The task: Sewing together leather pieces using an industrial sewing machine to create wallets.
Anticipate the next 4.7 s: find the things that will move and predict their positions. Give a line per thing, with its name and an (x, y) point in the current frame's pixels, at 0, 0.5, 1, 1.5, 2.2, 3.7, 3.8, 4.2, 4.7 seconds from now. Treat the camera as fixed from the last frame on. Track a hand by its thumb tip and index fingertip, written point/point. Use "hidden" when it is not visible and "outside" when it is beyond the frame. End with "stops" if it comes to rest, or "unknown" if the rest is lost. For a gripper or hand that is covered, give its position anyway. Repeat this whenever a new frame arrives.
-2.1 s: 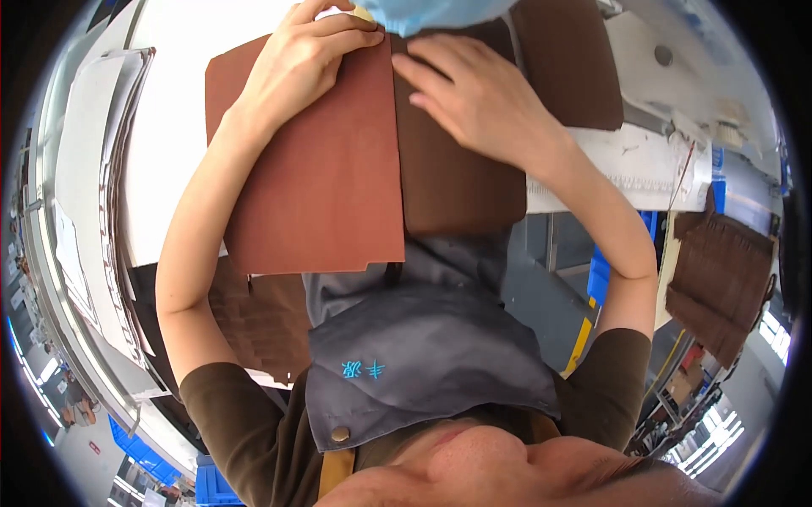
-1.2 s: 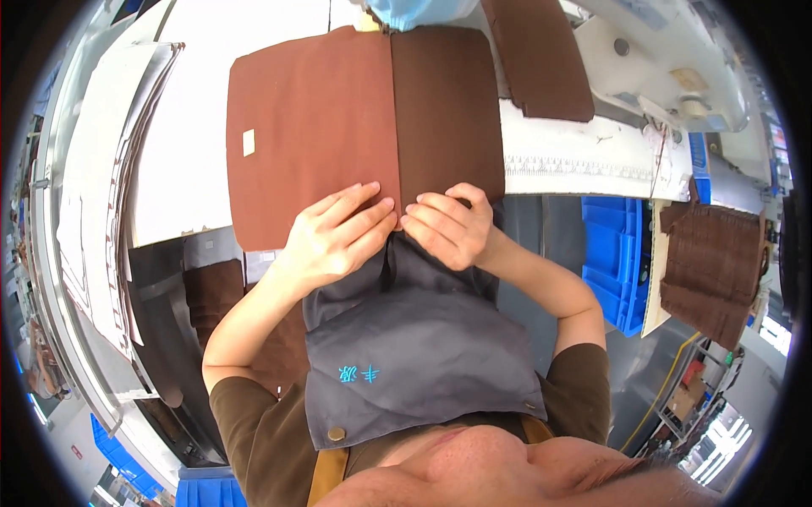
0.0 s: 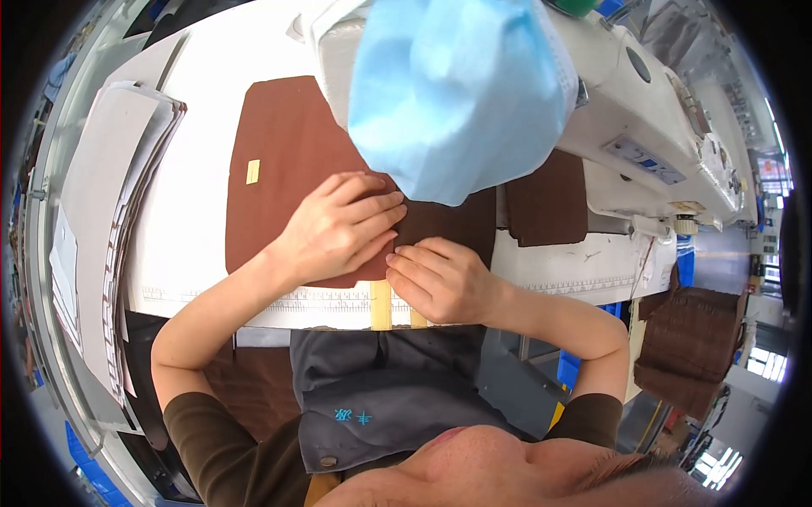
reddish-brown leather panel: (311, 175) (306, 141) (297, 114) (299, 86) (325, 94) hidden hidden hidden hidden
dark brown lining panel: (450, 215) (476, 200) hidden hidden hidden hidden hidden hidden hidden
dark brown lining panel: (547, 199) (547, 199) (547, 199) (547, 199) (547, 199) (547, 199) (540, 217) (564, 216) (481, 284)
left hand: (385, 232)/(398, 212) (353, 245)/(373, 232) (355, 198)/(372, 186) (355, 163)/(377, 152) (340, 21)/(319, 16) (130, 348)/(116, 348) (80, 299)/(72, 296) (72, 247)/(77, 253) unknown
right hand: (404, 282)/(400, 271) (403, 232)/(404, 229) (425, 202)/(417, 189) (442, 291)/(434, 294) (458, 322)/(463, 322) (543, 166)/(545, 151) (543, 169)/(548, 161) (526, 190)/(535, 183) (418, 255)/(412, 221)

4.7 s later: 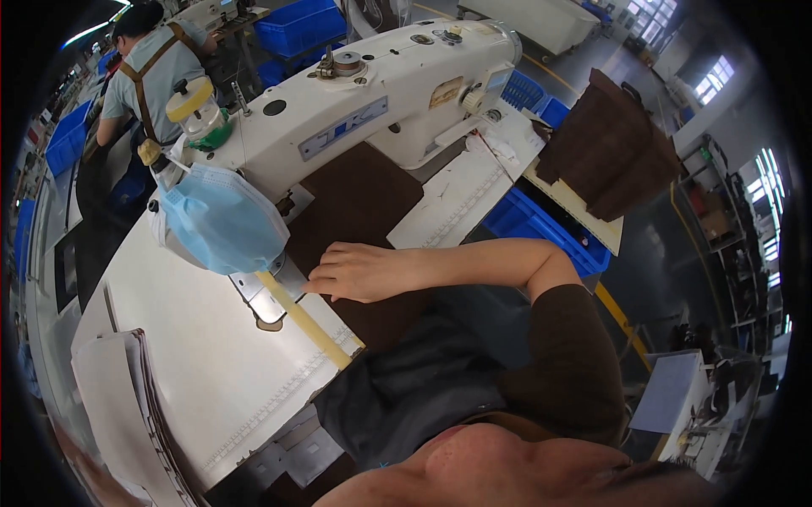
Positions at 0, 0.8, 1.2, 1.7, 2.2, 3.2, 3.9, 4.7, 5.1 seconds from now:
reddish-brown leather panel: hidden (250, 366) (269, 363) (278, 359) (279, 358) (277, 360) (272, 355) (241, 322) (225, 308)
dark brown lining panel: (362, 285) (325, 293) (320, 297) (322, 295) (326, 294) (337, 298) (324, 296) (309, 272) (305, 261)
right hand: (335, 307)/(312, 291) (317, 307)/(287, 285) (308, 301)/(278, 271) (308, 295)/(280, 271) (309, 296)/(282, 274) (373, 357)/(367, 354) (383, 365)/(371, 362) (344, 335)/(332, 330) (321, 314)/(317, 311)

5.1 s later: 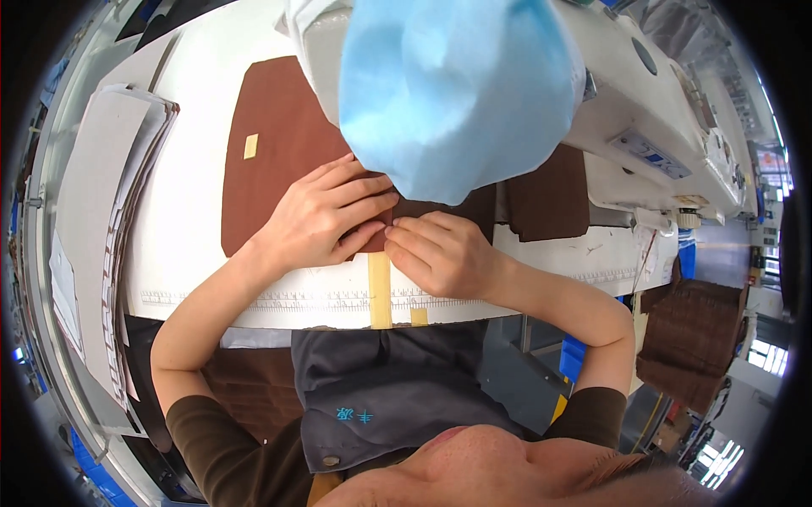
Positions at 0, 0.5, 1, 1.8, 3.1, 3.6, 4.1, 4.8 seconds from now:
reddish-brown leather panel: (302, 155) (297, 122) (288, 92) (328, 84) hidden hidden hidden hidden
dark brown lining panel: (457, 205) (483, 192) hidden hidden (230, 359) hidden hidden hidden
dark brown lining panel: (548, 194) (548, 194) (548, 194) (548, 194) (548, 194) (560, 173) (544, 177) (466, 281)
left hand: (372, 224)/(387, 200) (346, 211)/(375, 200) (343, 165)/(364, 157) (370, 9)/outside (207, 330)/(200, 340) unknown
right hand: (403, 252)/(403, 246) (407, 200)/(407, 197) (417, 185)/(403, 162) (540, 162)/(539, 156) (352, 316)/(335, 303) (564, 166)/(572, 163) (548, 164)/(555, 163) (463, 281)/(450, 257)

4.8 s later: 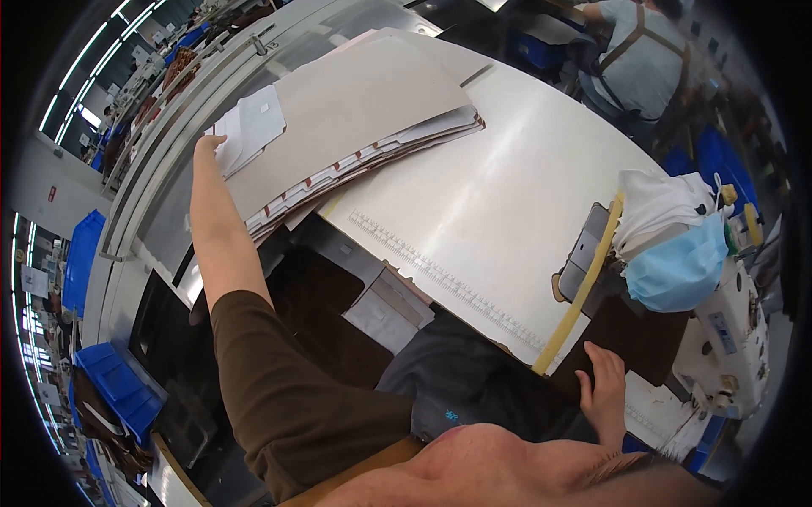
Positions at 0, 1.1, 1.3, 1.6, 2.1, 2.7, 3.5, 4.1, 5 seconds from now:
reddish-brown leather panel: hidden (463, 131) (493, 261) (482, 290) (525, 313) (521, 305) (527, 300) (534, 293) (548, 253)
dark brown lining panel: (590, 374) (593, 349) (592, 350) (591, 350) (595, 353) (595, 355) (597, 346) (603, 344) (609, 324)
left hand: (231, 136)/(215, 144) (450, 177)/(487, 158) (519, 319)/(527, 298) (533, 242)/(528, 223) (572, 257)/(593, 268) (563, 251)/(585, 267) (515, 380)/(528, 377) (545, 353)/(561, 344) (566, 313)/(581, 305)
right hand: (583, 376)/(587, 355) (579, 321)/(594, 290) (578, 318)/(593, 285) (582, 313)/(598, 286) (582, 315)/(598, 287) (582, 316)/(597, 291) (535, 388)/(539, 385) (534, 396)/(538, 387) (558, 355)/(561, 348)

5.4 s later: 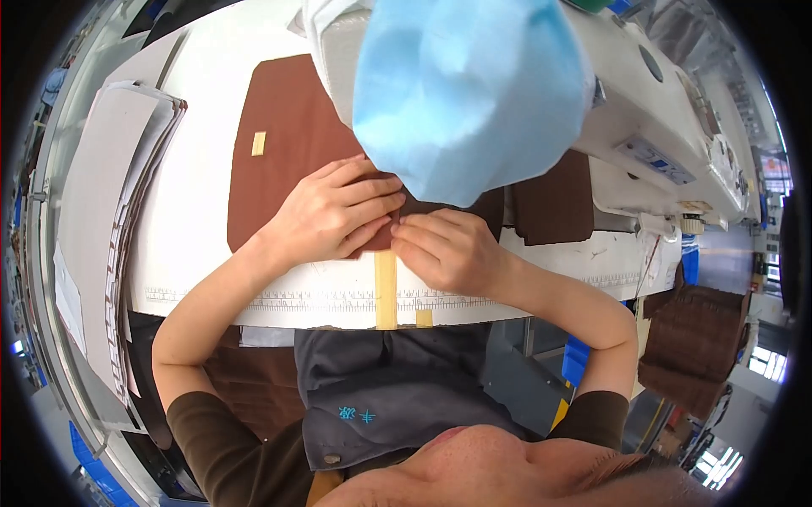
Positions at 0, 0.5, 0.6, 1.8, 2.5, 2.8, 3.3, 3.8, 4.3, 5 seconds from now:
reddish-brown leather panel: (308, 150) (301, 118) (300, 113) (329, 85) (224, 307) (186, 319) hidden hidden hidden hidden
dark brown lining panel: (463, 207) hidden hidden hidden (244, 247) (207, 320) (251, 364) hidden hidden hidden
dark brown lining panel: (553, 199) (553, 199) (553, 199) (553, 199) (553, 199) (553, 199) (553, 199) (555, 165) (484, 279) (465, 277)
left hand: (379, 218)/(393, 198) (352, 203)/(381, 196) (352, 195)/(381, 190) (368, 6)/outside (197, 239)/(169, 223) (230, 353)/(218, 329) (265, 341)/(247, 350) (73, 328)/(73, 336) (81, 310)/(85, 325) (72, 324)/(74, 333)
right hand: (409, 247)/(406, 242) (417, 198)/(411, 193) (419, 196)/(411, 189) (532, 164)/(536, 154) (287, 314)/(283, 285) (275, 386)/(239, 362) (377, 282)/(361, 265) (555, 164)/(559, 160) (480, 259)/(481, 256) (458, 245)/(441, 214)

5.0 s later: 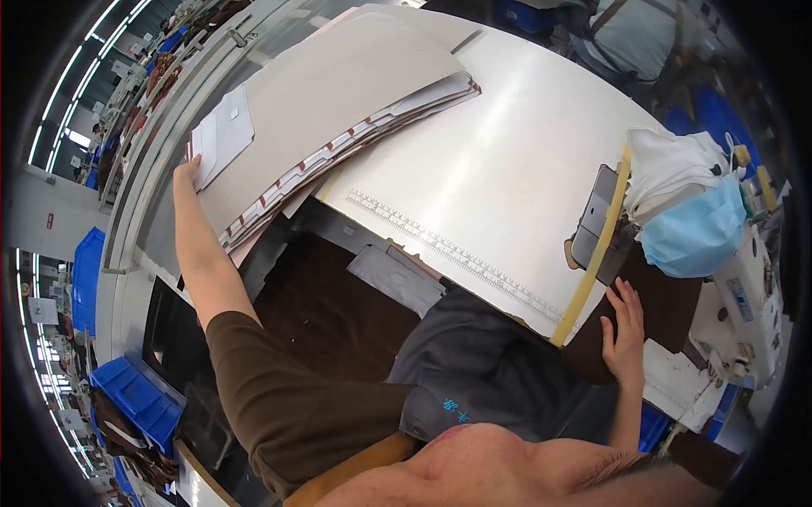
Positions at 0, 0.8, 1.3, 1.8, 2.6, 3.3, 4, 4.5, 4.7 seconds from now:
reddish-brown leather panel: hidden (495, 231) (518, 252) (539, 269) (538, 270) (541, 265) (545, 261) (547, 248) (553, 236)
dark brown lining panel: (603, 342) (618, 323) (615, 315) (615, 320) (617, 322) (616, 320) (622, 315) (624, 304) (627, 301)
left hand: (201, 156)/(194, 164) (528, 270)/(517, 256) (577, 219)/(581, 205) (585, 221)/(605, 236) (583, 221)/(605, 234) (527, 350)/(542, 350) (547, 339)/(558, 336) (586, 276)/(601, 266) (585, 276)/(598, 267)
right hand: (608, 318)/(612, 291) (593, 296)/(612, 260) (594, 280)/(613, 248) (596, 281)/(613, 252) (597, 281)/(613, 256) (554, 360)/(557, 352) (553, 368)/(554, 360) (557, 356)/(558, 348) (564, 344)/(567, 335)

